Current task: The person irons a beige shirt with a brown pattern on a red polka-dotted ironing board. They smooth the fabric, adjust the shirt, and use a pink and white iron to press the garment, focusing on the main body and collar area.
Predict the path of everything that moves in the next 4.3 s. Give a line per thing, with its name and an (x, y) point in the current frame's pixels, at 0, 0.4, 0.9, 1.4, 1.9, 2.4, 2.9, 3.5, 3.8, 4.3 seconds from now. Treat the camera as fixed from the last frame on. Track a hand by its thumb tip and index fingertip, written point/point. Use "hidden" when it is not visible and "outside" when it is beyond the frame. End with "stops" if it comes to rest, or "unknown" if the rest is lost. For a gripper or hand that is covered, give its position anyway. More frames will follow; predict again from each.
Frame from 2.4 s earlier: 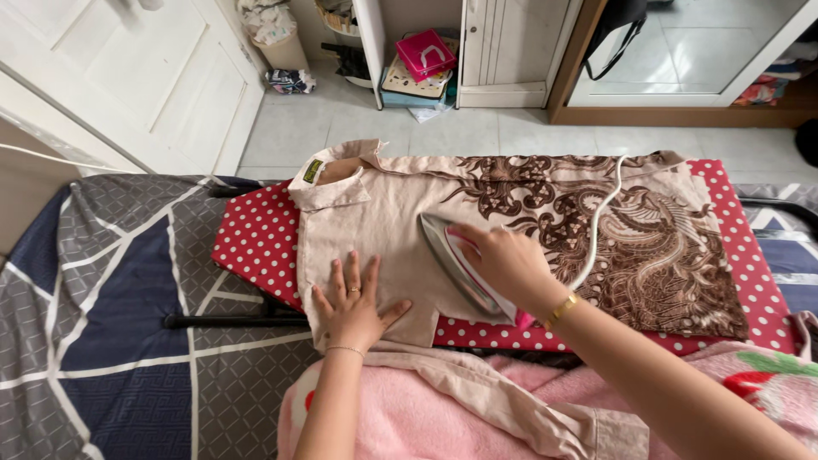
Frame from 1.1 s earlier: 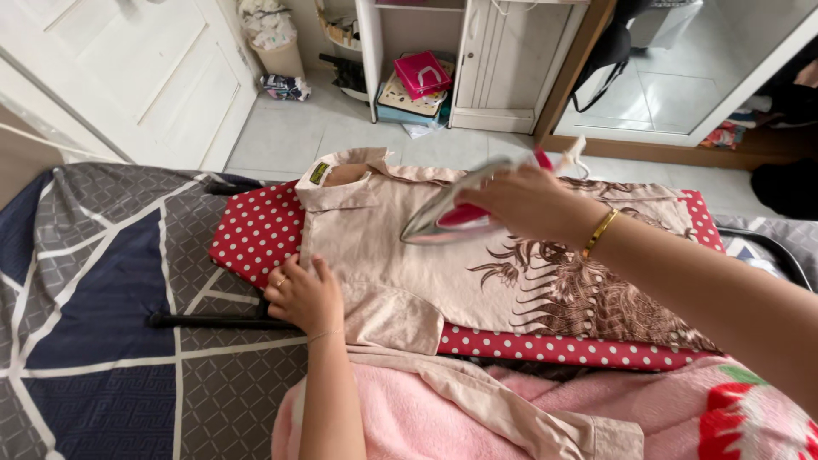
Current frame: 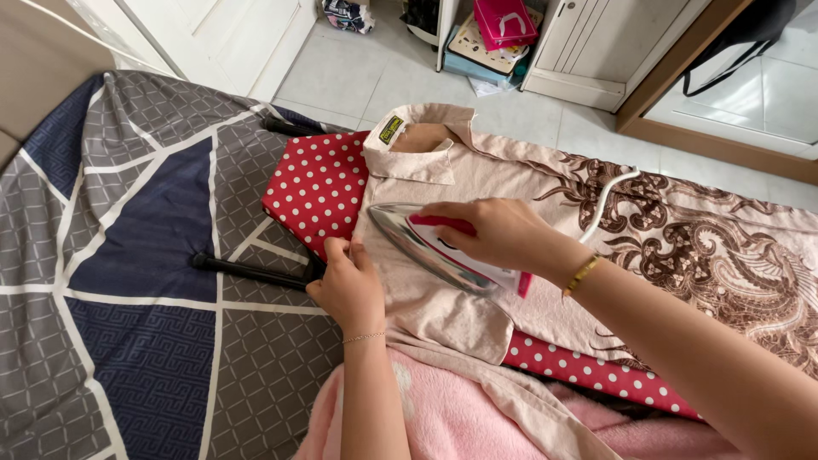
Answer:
pink and white iron: (447, 249) (435, 243) (424, 237) (522, 273) (544, 309) (545, 290) (588, 332) (596, 280) (607, 299) (641, 326)
beige shirt with brown pattern: (556, 256) (559, 251) (556, 250) (570, 255) (582, 263) stops
left hand: (357, 241)/(350, 250) (355, 244)/(350, 254) (351, 244)/(347, 254) (354, 244)/(348, 253) (358, 241)/(348, 247) (473, 260)/(462, 226) (480, 257)/(468, 224) (517, 247)/(503, 213) (520, 248)/(504, 214) (520, 250)/(513, 219)
right hand: (435, 231)/(418, 215) (419, 228)/(405, 214) (404, 221)/(393, 205) (515, 250)/(505, 227) (539, 287)/(526, 259) (543, 259)/(536, 237) (586, 301)/(578, 275) (599, 252)/(587, 234) (609, 273)/(597, 254) (649, 300)/(638, 275)

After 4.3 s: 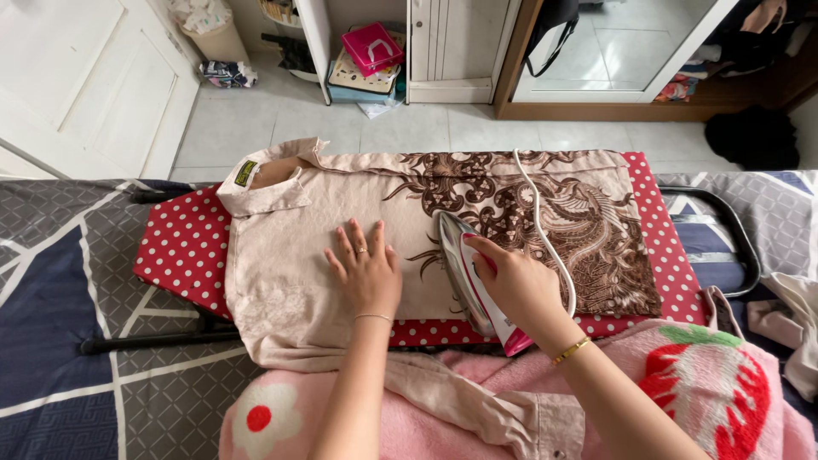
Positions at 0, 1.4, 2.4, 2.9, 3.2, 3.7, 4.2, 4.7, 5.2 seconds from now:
pink and white iron: (478, 281) (575, 238) (652, 240) (656, 243) (655, 211) (672, 230) (669, 214) (431, 300) (433, 311)
left hand: (386, 247)/(376, 222) (423, 253)/(404, 226) (533, 248)/(523, 218) (532, 250)/(524, 220) (530, 249)/(523, 219) (531, 250)/(524, 220) (478, 237)/(468, 215) (336, 360)/(317, 273) (337, 354)/(319, 272)
right hand: (475, 258)/(467, 240) (574, 204)/(566, 193) (658, 208)/(650, 195) (663, 217)/(654, 202) (664, 174)/(655, 168) (683, 199)/(672, 190) (664, 199)/(662, 169) (420, 286)/(401, 267) (418, 297)/(403, 280)

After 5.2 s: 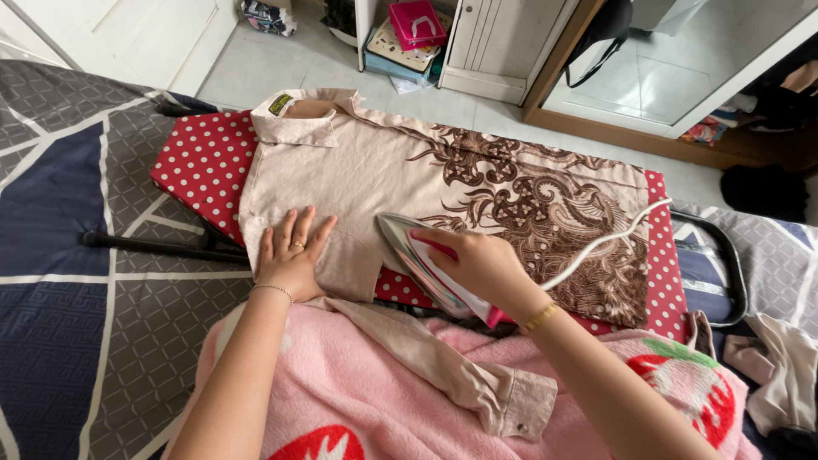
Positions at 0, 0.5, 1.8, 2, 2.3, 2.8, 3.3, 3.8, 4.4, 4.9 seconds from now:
pink and white iron: (438, 270) (516, 282) (627, 269) (626, 269) (641, 259) (510, 230) (625, 247) (522, 243) (522, 241) (543, 244)
left hand: (332, 299)/(332, 216) (348, 295)/(328, 213) (430, 240)/(417, 208) (495, 240)/(486, 205) (490, 247)/(483, 214) (427, 213)/(417, 185) (425, 215)/(415, 186) (427, 212)/(417, 185) (438, 215)/(429, 188) (442, 215)/(431, 187)
right hand: (427, 253)/(415, 235) (507, 268)/(490, 244) (632, 248)/(622, 227) (631, 251)/(623, 229) (646, 230)/(639, 215) (509, 197)/(502, 185) (635, 213)/(633, 199) (523, 218)/(518, 201) (531, 208)/(525, 199) (550, 214)/(547, 205)

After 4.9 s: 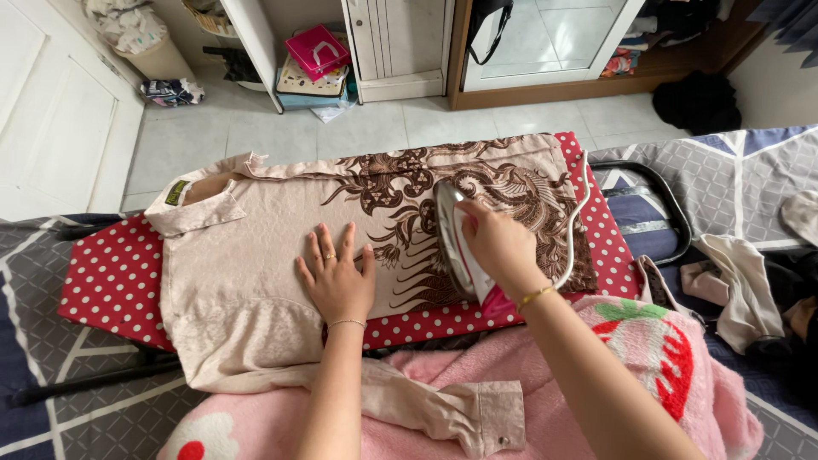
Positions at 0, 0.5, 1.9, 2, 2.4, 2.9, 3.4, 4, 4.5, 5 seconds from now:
pink and white iron: (469, 245) (508, 231) (576, 219) (582, 217) (610, 186) (488, 57) (267, 217) (253, 234) (242, 257) (217, 292)
beige shirt with brown pattern: (373, 239) (373, 239) (373, 239) (373, 239) (373, 239) (373, 239) (353, 266) (324, 242) (334, 241) (347, 240)
left hand: (367, 248)/(349, 223) (367, 248)/(350, 222) (369, 249)/(352, 222) (369, 248)/(352, 221) (370, 249)/(352, 224) (366, 247)/(346, 228) (167, 216)/(148, 200) (158, 210)/(155, 209) stops
right hand: (465, 215)/(461, 206) (506, 198)/(501, 188) (577, 190)/(571, 180) (585, 188)/(579, 177) (596, 158)/(613, 139) (490, 83)/(495, 55) (245, 195)/(261, 172) (227, 207)/(229, 196) (220, 239)/(214, 229) (193, 285)/(186, 277)

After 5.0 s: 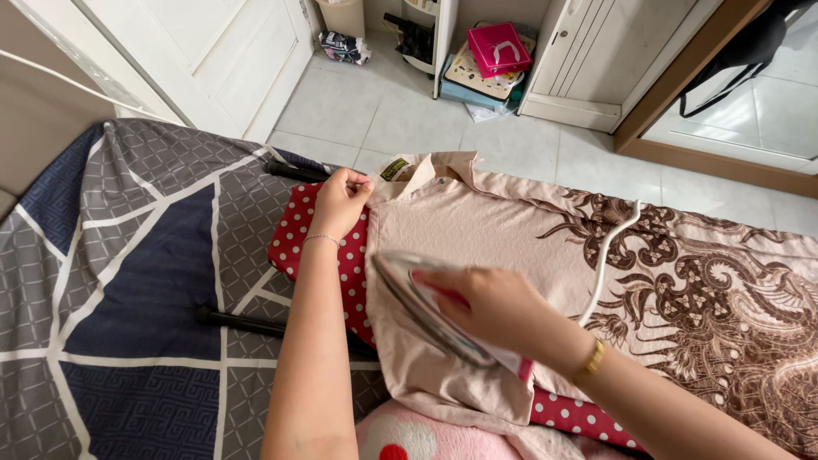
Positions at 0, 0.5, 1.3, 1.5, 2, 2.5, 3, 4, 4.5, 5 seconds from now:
pink and white iron: (447, 310) (493, 331) (399, 152) (417, 174) (509, 222) (457, 222) (438, 214) (462, 246) (496, 301) (515, 271)
beige shirt with brown pattern: (569, 294) (574, 301) (544, 299) (555, 299) (573, 300) (568, 298) (568, 304) (574, 302) (571, 304) (577, 304)
left hand: (372, 184)/(366, 184) (369, 199)/(368, 192) (378, 200)/(376, 205) (371, 202)/(371, 200) (401, 209)/(410, 197) (373, 200)/(370, 187) (369, 191)/(359, 196) (369, 192)/(359, 200) (369, 204)/(363, 188) (398, 232)/(373, 192)
right hand: (431, 295)/(416, 278) (465, 289)/(448, 261) (389, 118)/(384, 109) (407, 144)/(404, 138) (498, 182)/(488, 173) (446, 192)/(438, 184) (429, 182)/(424, 172) (444, 214)/(438, 201) (457, 265)/(450, 244) (477, 223)/(473, 212)

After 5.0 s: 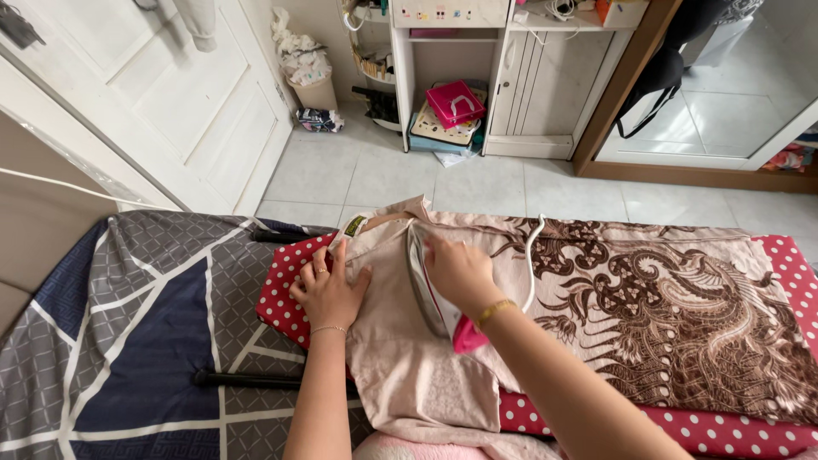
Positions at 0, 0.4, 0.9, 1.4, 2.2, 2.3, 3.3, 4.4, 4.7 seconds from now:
pink and white iron: (442, 287) (463, 318) (515, 334) (658, 306) outside outside outside stops
left hand: (368, 272)/(342, 241) (365, 271)/(342, 241) (352, 267)/(343, 241) (508, 340)/(486, 304) (580, 352)/(567, 313) (579, 348)/(563, 310) (478, 404)/(492, 391) (495, 416)/(491, 398) (482, 367)/(470, 367)
right hand: (431, 254)/(429, 245) (450, 288)/(444, 274) (503, 307)/(496, 289) (647, 288)/(672, 278) outside outside (612, 443)/(615, 432) outside outside

